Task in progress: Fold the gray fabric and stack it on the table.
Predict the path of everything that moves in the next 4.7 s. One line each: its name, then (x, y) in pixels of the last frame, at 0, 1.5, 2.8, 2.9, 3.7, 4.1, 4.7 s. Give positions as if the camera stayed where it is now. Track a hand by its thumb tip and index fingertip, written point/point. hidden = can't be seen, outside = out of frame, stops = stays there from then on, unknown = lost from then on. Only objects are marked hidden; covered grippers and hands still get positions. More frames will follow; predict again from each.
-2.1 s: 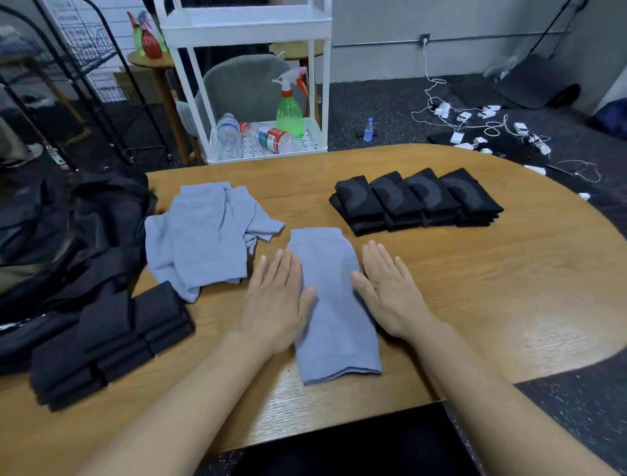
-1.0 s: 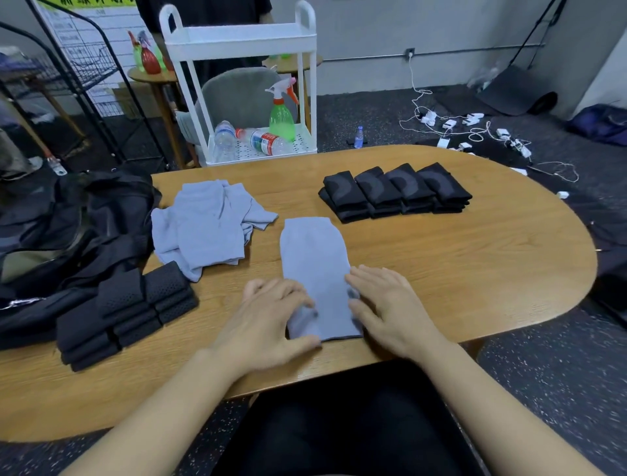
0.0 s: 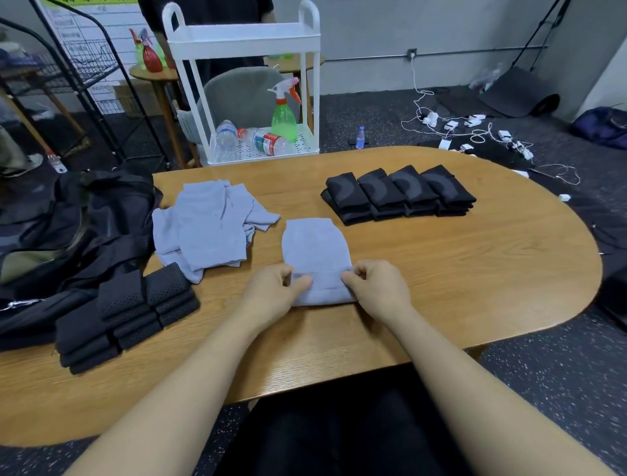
gray fabric sleeve: (317, 263) (322, 263) (333, 266) (333, 268) (324, 272) (331, 277) (330, 274)
left hand: (308, 275)/(294, 291) (319, 289)/(297, 264) (342, 272)/(334, 276) (337, 279)/(332, 275) (328, 293)/(325, 286) (313, 294)/(320, 283) (308, 306)/(312, 304)
right hand: (348, 276)/(358, 289) (329, 317)/(342, 297) (366, 258)/(370, 269) (369, 270)/(372, 279) (361, 284)/(355, 283) (369, 310)/(360, 296) (364, 326)/(346, 294)

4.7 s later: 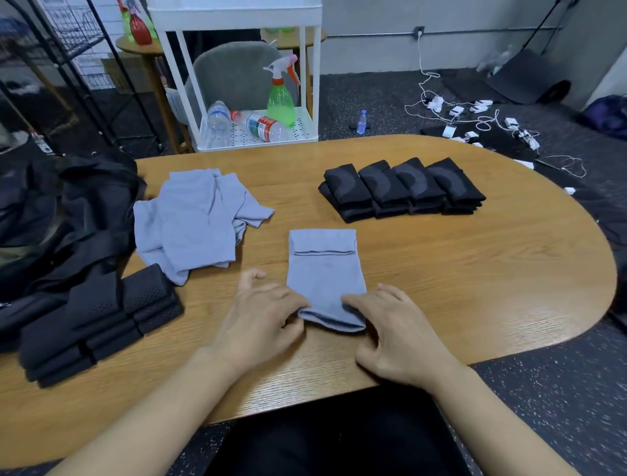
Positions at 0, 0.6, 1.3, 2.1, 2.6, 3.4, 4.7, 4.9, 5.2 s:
gray fabric sleeve: (325, 279) (324, 264) (324, 252) (329, 277) (335, 266) (338, 260) (436, 260) (441, 252) (444, 242)
left hand: (301, 316)/(305, 312) (308, 256)/(293, 274) (333, 287)/(332, 251) (315, 305)/(312, 296) (313, 257)/(306, 268) (309, 237)/(308, 225) (430, 258)/(441, 233) (437, 247)/(446, 226) (440, 233)/(443, 219)
right hand: (361, 339)/(342, 301) (346, 261)/(357, 269) (323, 300)/(324, 270) (354, 308)/(356, 295) (365, 263)/(368, 269) (366, 230)/(374, 214) (459, 274)/(458, 278) (460, 265)/(460, 266) (460, 257)/(461, 258)

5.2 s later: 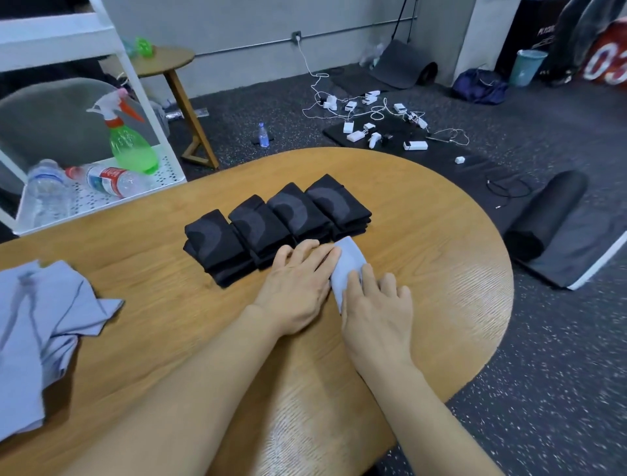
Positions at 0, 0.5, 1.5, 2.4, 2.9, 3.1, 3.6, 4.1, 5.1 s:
gray fabric sleeve: (20, 348) (20, 348) (11, 360) (8, 373) (102, 464) (158, 456) (168, 427) (155, 431) (136, 442)
left hand: (329, 275)/(334, 250) (303, 303)/(312, 268) outside outside (14, 320)/outside (105, 341)/(54, 395) (117, 348)/(129, 325) (137, 400)/(133, 339) (149, 379)/(136, 327)
right hand: (358, 295)/(363, 291) (342, 281)/(355, 287) outside/(15, 319) (3, 264)/outside (53, 309)/(111, 323) (126, 327)/(185, 327) (188, 301)/(209, 301) (166, 413)/(184, 339) (153, 360)/(176, 304)

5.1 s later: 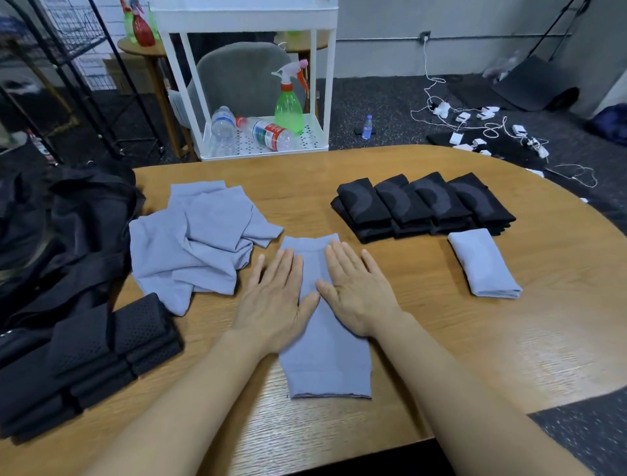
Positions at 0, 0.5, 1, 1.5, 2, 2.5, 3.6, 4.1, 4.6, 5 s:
gray fabric sleeve: (322, 324) (322, 324) (322, 324) (333, 333) (334, 307) (335, 291) (341, 285) (335, 300) (334, 299) (331, 286)
left hand: (317, 288)/(298, 250) (309, 303)/(296, 254) (329, 363)/(312, 300) (322, 410)/(318, 357) (305, 348)/(311, 356) (315, 295)/(297, 318) (356, 365)/(332, 300) (295, 312)/(290, 320) (313, 313)/(316, 305) (351, 314)/(334, 323)
right hand: (317, 277)/(329, 243) (339, 277)/(353, 241) (330, 364)/(339, 299) (363, 360)/(355, 314) (358, 361)/(355, 343) (363, 302)/(374, 322) (352, 341)/(358, 310) (309, 384)/(316, 342) (350, 312)/(342, 291) (370, 290)/(368, 286)

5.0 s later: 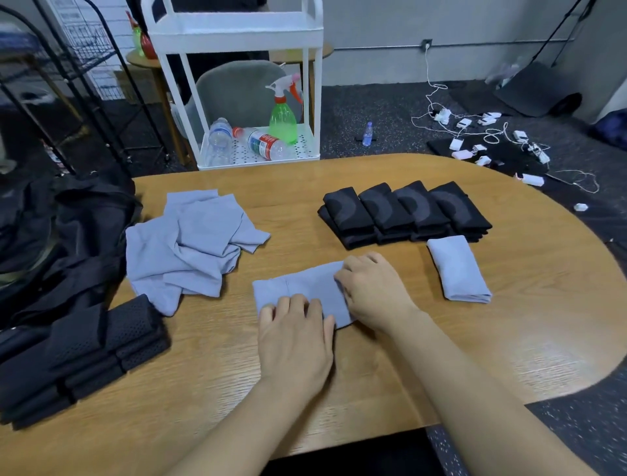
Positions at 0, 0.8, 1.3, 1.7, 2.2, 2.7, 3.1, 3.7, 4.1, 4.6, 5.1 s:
gray fabric sleeve: (309, 290) (323, 307) (318, 308) (322, 317) (320, 315) (321, 297) (325, 292) (328, 293) (326, 288) (327, 295) (323, 304)
left hand: (326, 316)/(312, 325) (300, 312)/(311, 302) (316, 332)/(310, 329) (311, 370)/(308, 332) (292, 358)/(300, 350) (306, 301)/(285, 324) (309, 283)/(287, 305) (288, 293)/(285, 297) (326, 341)/(327, 290) (293, 324)/(302, 308) (314, 356)/(316, 324)
right hand: (349, 293)/(348, 290) (350, 338)/(353, 344) (359, 320)/(352, 319) (364, 356)/(352, 348) (356, 373)/(337, 346) (342, 304)/(351, 321) (349, 287)/(360, 303) (377, 284)/(376, 296) (324, 325)/(338, 294) (338, 336)/(354, 315) (342, 348)/(339, 322)

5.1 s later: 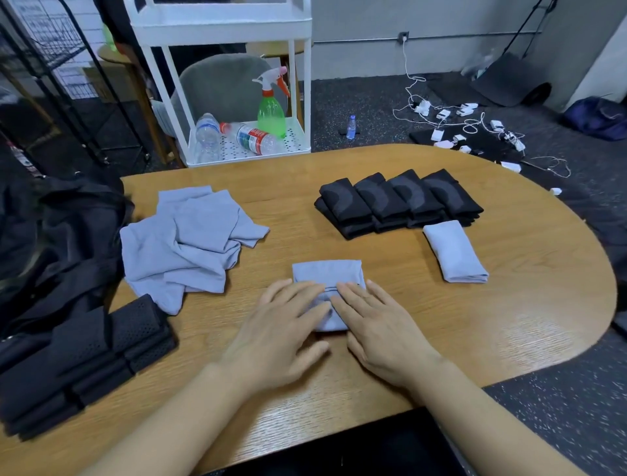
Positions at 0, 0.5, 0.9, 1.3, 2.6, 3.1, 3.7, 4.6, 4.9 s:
gray fabric sleeve: (329, 292) (330, 271) (329, 275) (329, 276) (345, 287) (412, 272) (440, 256) (449, 240) (448, 251)
left hand: (325, 343)/(324, 313) (309, 268)/(291, 277) (305, 261)/(300, 263) (287, 264)/(286, 257) (338, 295)/(323, 260) (397, 262)/(396, 233) (442, 272)/(428, 243) (425, 275)/(417, 246) (338, 280)/(333, 247)
right hand: (351, 334)/(345, 310) (359, 266)/(372, 273) (358, 252)/(361, 257) (362, 242)/(372, 257) (353, 301)/(361, 260) (414, 298)/(426, 281) (447, 279)/(447, 269) (434, 271)/(437, 256) (361, 269)/(362, 261)

